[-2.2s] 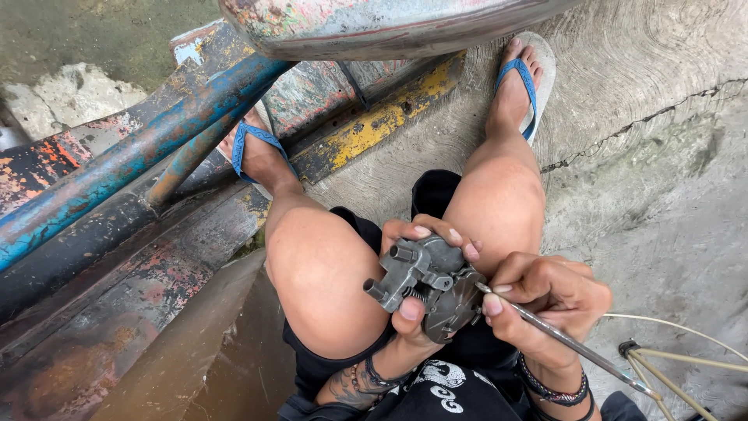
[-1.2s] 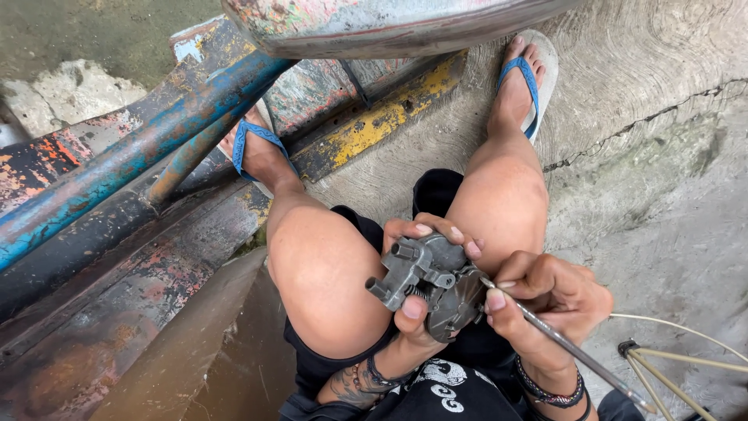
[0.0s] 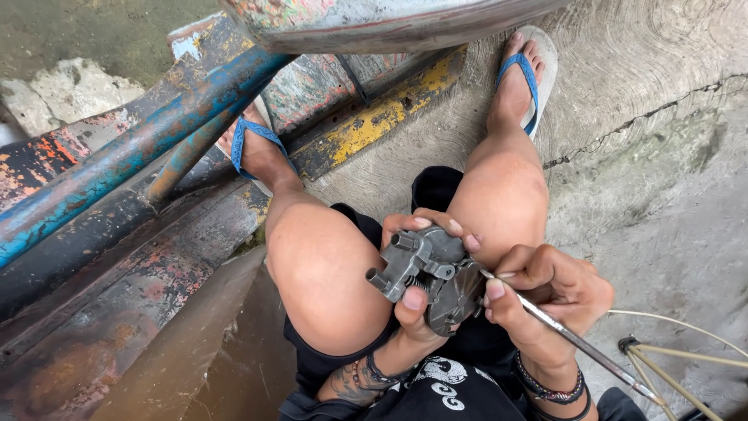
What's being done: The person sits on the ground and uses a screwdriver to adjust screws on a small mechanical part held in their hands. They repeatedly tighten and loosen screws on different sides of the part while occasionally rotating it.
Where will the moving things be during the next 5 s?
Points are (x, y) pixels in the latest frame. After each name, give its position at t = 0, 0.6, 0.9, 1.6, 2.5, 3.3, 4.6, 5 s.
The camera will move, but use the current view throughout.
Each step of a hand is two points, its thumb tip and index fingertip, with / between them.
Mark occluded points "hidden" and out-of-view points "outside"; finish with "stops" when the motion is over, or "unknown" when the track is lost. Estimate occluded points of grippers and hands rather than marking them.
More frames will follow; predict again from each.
small gray metal mechanical part: (429, 277) (433, 286) (426, 279) outside (358, 365) (419, 361) (382, 328) (387, 319)
thin metal screwdriver: (569, 336) (584, 327) (624, 317) (702, 383) (665, 383) outside outside outside
left hand: (414, 293)/(423, 233) (412, 306)/(425, 240) (387, 279)/(417, 226) outside/(281, 356) (306, 375)/(350, 290) (374, 368)/(429, 293) (330, 349)/(387, 272) (336, 342)/(384, 266)
right hand: (490, 281)/(521, 303) (517, 274)/(548, 296) (593, 270)/(605, 282) (692, 330)/(679, 285) (628, 345)/(634, 306) (574, 418)/(561, 379) (739, 40)/(701, 18) outside

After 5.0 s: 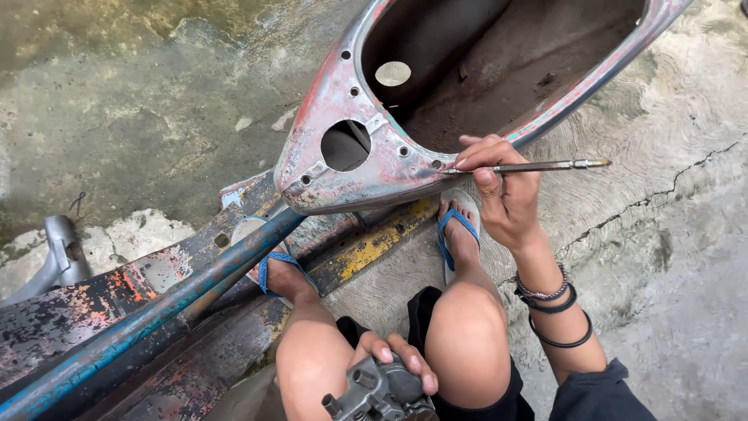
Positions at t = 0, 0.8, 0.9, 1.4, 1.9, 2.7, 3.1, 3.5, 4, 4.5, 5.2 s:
small gray metal mechanical part: (383, 395) (398, 388) (397, 387) (397, 388) (399, 389) (397, 388) (397, 388) (399, 388) (400, 388) (402, 388) (410, 377)
thin metal screwdriver: (526, 167) (518, 157) (520, 142) (518, 150) (518, 145) (520, 149) (529, 135) (518, 137) (521, 141) (532, 136) (559, 231)
left hand: (343, 418)/(379, 350) (359, 409)/(393, 342) (363, 407)/(397, 340) (369, 406)/(401, 339) (377, 407)/(407, 339) (379, 402)/(406, 336) (384, 402)/(409, 335) (391, 399)/(414, 334) (395, 398)/(415, 332) (396, 395)/(416, 330) (401, 403)/(403, 332)
right hand: (482, 166)/(460, 166) (479, 160)/(457, 168) (486, 156)/(461, 170) (480, 152)/(457, 163) (475, 148)/(455, 160) (476, 150)/(464, 158) (490, 139)/(475, 151) (475, 143)/(469, 154) (475, 145)/(467, 155) (487, 139)/(472, 147) (498, 229)/(515, 228)

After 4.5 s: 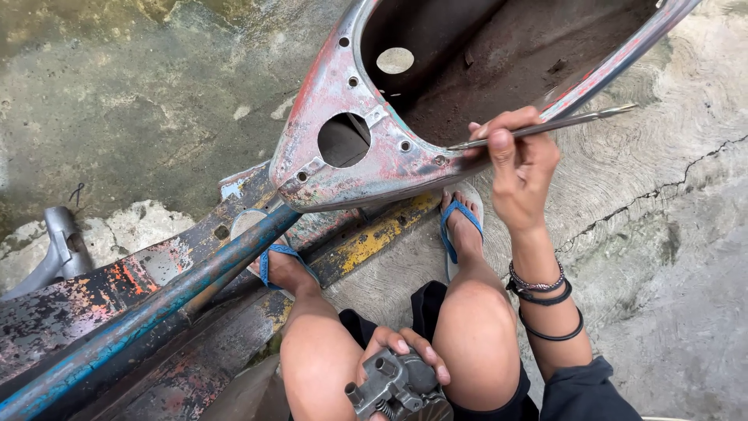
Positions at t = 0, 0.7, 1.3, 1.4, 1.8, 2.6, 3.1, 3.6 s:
small gray metal mechanical part: (401, 388) (410, 379) (424, 371) (422, 365) (419, 363) (410, 366) stops
thin metal screwdriver: (542, 127) (569, 230) (541, 414) (547, 404) (545, 394) (534, 392) stops
left hand: (395, 396)/(416, 328) (400, 407)/(403, 332) (424, 386)/(416, 323) (423, 379)/(417, 319) (415, 369)/(405, 323) (416, 374)/(397, 329) stops
right hand: (494, 130)/(478, 138) (503, 228)/(521, 226) (480, 394)/(494, 389) (483, 390)/(499, 385) (469, 382)/(492, 380) (458, 382)/(490, 382) (460, 388)/(492, 386) (458, 377)/(494, 383)

